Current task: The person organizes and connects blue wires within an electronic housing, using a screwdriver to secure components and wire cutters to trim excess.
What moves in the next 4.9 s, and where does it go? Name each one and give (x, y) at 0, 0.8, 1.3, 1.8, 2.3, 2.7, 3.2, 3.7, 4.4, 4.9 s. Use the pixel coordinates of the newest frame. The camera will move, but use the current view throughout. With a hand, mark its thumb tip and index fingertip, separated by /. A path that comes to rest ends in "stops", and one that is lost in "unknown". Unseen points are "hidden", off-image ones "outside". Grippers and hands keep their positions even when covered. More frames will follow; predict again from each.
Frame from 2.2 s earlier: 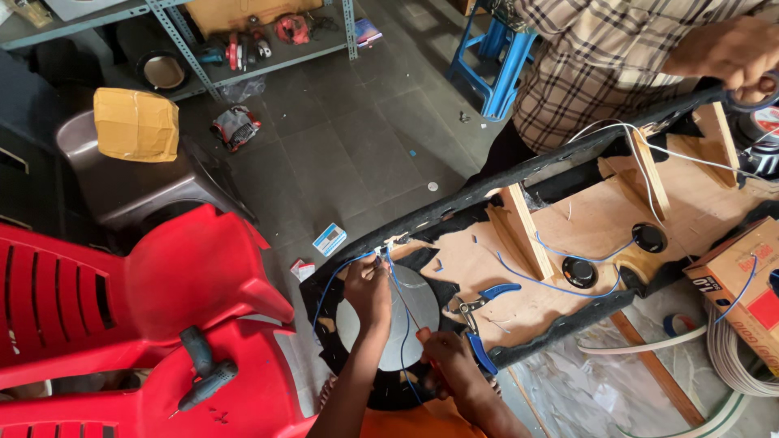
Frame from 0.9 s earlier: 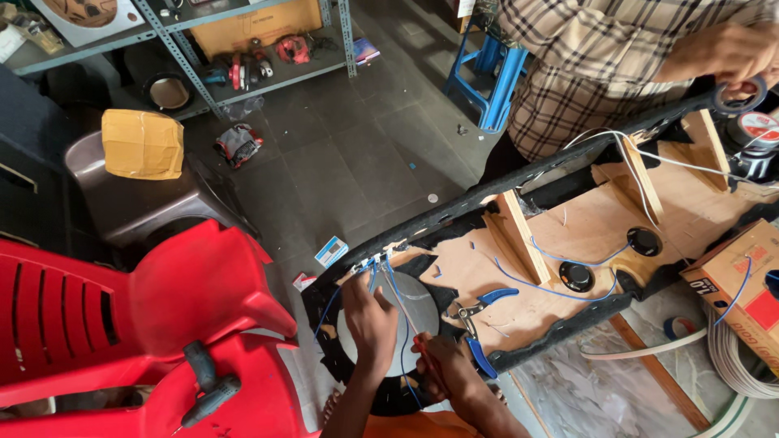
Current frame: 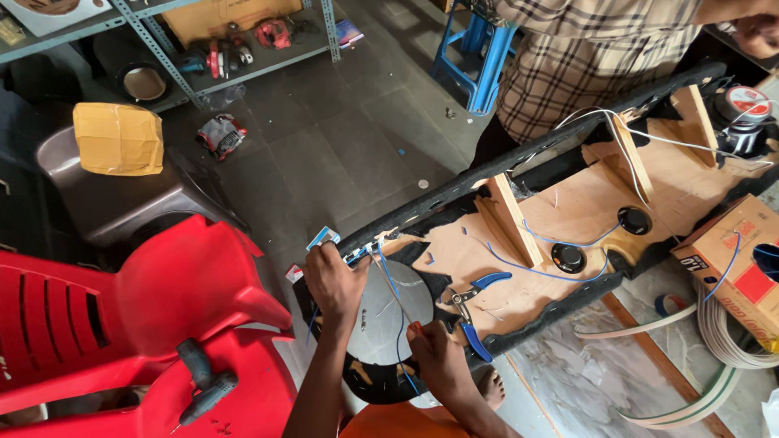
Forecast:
red-handled screwdriver: (413, 325) (407, 331) (407, 330) (404, 329) (404, 330) (395, 338) (400, 341) (399, 337) stops
left hand: (370, 256)/(335, 246) (369, 258)/(338, 255) (369, 262)/(339, 257) (366, 262)/(335, 260) (364, 266)/(334, 264) (360, 272)/(329, 274) (363, 266)/(331, 266) (362, 264)/(331, 264) stops
right hand: (410, 334)/(421, 341) (416, 325)/(409, 349) (413, 326)/(407, 353) (402, 333)/(408, 349) (402, 329)/(405, 357) (395, 333)/(396, 368) (388, 348)/(401, 358) (386, 339)/(396, 356) (385, 342)/(406, 359) (387, 345)/(409, 357)

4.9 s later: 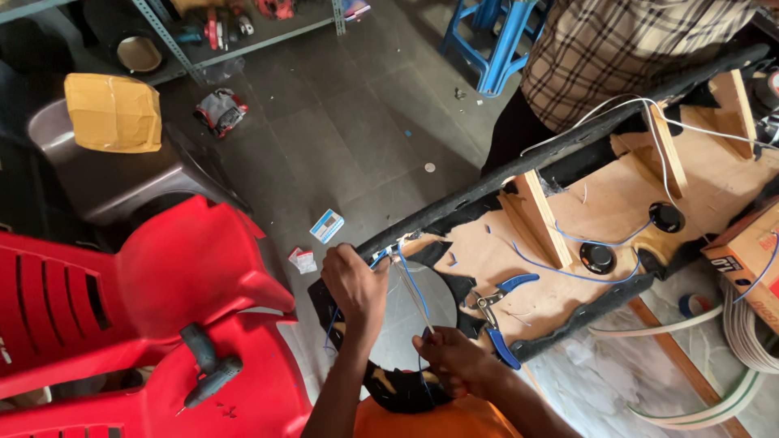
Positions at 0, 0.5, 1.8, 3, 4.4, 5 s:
red-handled screwdriver: (431, 331) (536, 304) (548, 280) stops
blue-handled wire cutters: (491, 310) (491, 310) (496, 307) (530, 292) (502, 307) (502, 307)
short blue wire: (604, 242) (604, 242) (604, 242) hidden (428, 355) (435, 339)
blue wire: (421, 304) (421, 304) (456, 302) hidden (447, 298) (447, 298)
blue wire: hidden (382, 267) (436, 302) hidden (433, 297) (433, 297)
left hand: (390, 260)/(355, 251) (390, 278)/(380, 285) (364, 299)/(358, 300) (501, 238)/(506, 230) (405, 359)/(412, 354) (403, 344)/(414, 338)
right hand: (414, 341)/(436, 353) (526, 307)/(537, 303) (511, 319)/(518, 311) (514, 320)/(513, 297) (446, 354)/(442, 366) (443, 345)/(448, 342)

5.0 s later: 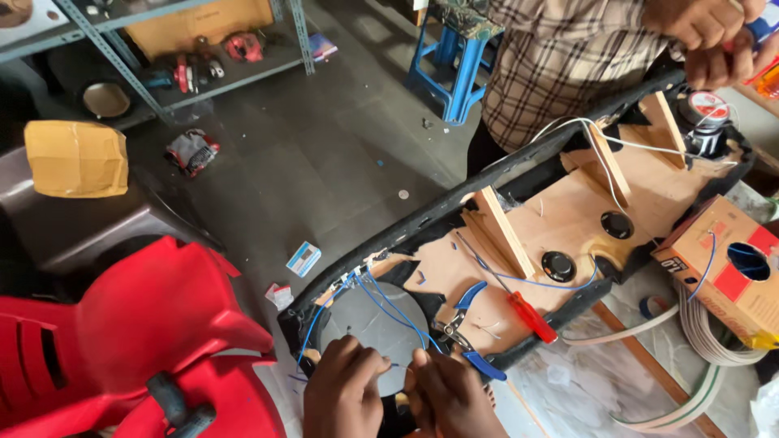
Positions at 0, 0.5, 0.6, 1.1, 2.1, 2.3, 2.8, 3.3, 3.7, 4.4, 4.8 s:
red-handled screwdriver: (514, 297) (514, 297) (514, 297) (514, 297) (514, 297) (514, 297) (514, 297) (506, 317) (407, 365) (390, 368) (393, 367)
short blue wire: (399, 365) (392, 342) (388, 340) (389, 340) (400, 356) (400, 360) (365, 371) (344, 349) (346, 355) stops
left hand: (368, 372)/(377, 365) (369, 350)/(374, 343) (365, 349)/(372, 341) (365, 348)/(370, 341) (395, 361)/(388, 359) (401, 367)/(393, 364) (372, 351)/(381, 338) (343, 297)/(347, 296) (355, 300)/(359, 296) (348, 294)/(354, 292) (347, 293)/(352, 293)
right hand: (410, 372)/(415, 368) (411, 346)/(410, 350) (405, 351)/(413, 336) (408, 347)/(407, 344) (417, 346)/(410, 351) (413, 351)/(411, 353) (434, 346)/(439, 326) (504, 331)/(517, 327) (412, 377)/(416, 377) (388, 393)/(401, 381) (405, 420)/(411, 403)

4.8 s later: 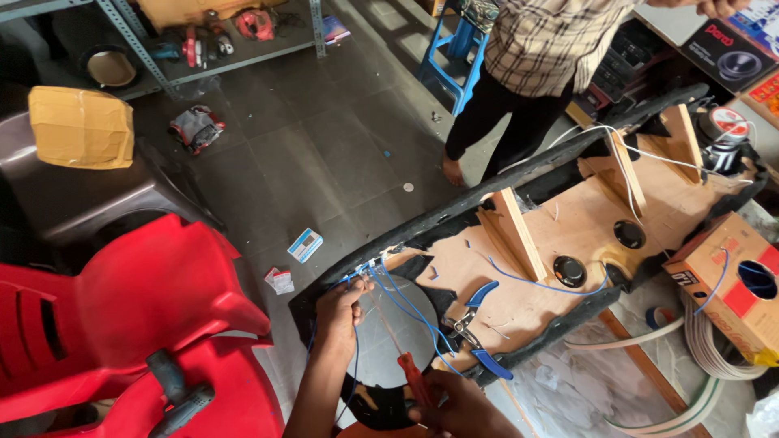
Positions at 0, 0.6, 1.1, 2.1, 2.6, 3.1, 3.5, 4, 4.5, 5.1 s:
red-handled screwdriver: (404, 359) (397, 363) (397, 363) (406, 360) (414, 359) (421, 357) stops
short blue wire: (357, 347) (356, 349) (357, 350) (348, 298) (350, 292) (342, 295) (338, 298) (337, 306) (340, 299) (342, 296)
left hand: (361, 283)/(366, 283) (360, 283)/(365, 281) (362, 283)/(366, 280) (364, 288)/(360, 285) (358, 282)/(355, 286) (356, 281)/(354, 283) (354, 283)/(353, 285) (354, 289)/(352, 292) (354, 282)/(353, 285) (357, 282)/(356, 284)
right hand: (415, 413)/(420, 395) (417, 424)/(414, 403) (416, 422)/(412, 398) (416, 410)/(412, 397) (425, 407)/(423, 395) (430, 405)/(430, 395) stops

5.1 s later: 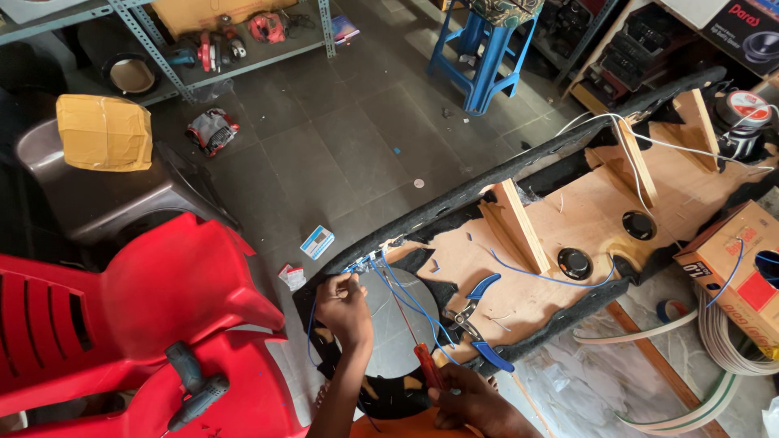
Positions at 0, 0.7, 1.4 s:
short blue wire: (342, 290) (342, 290) (357, 284)

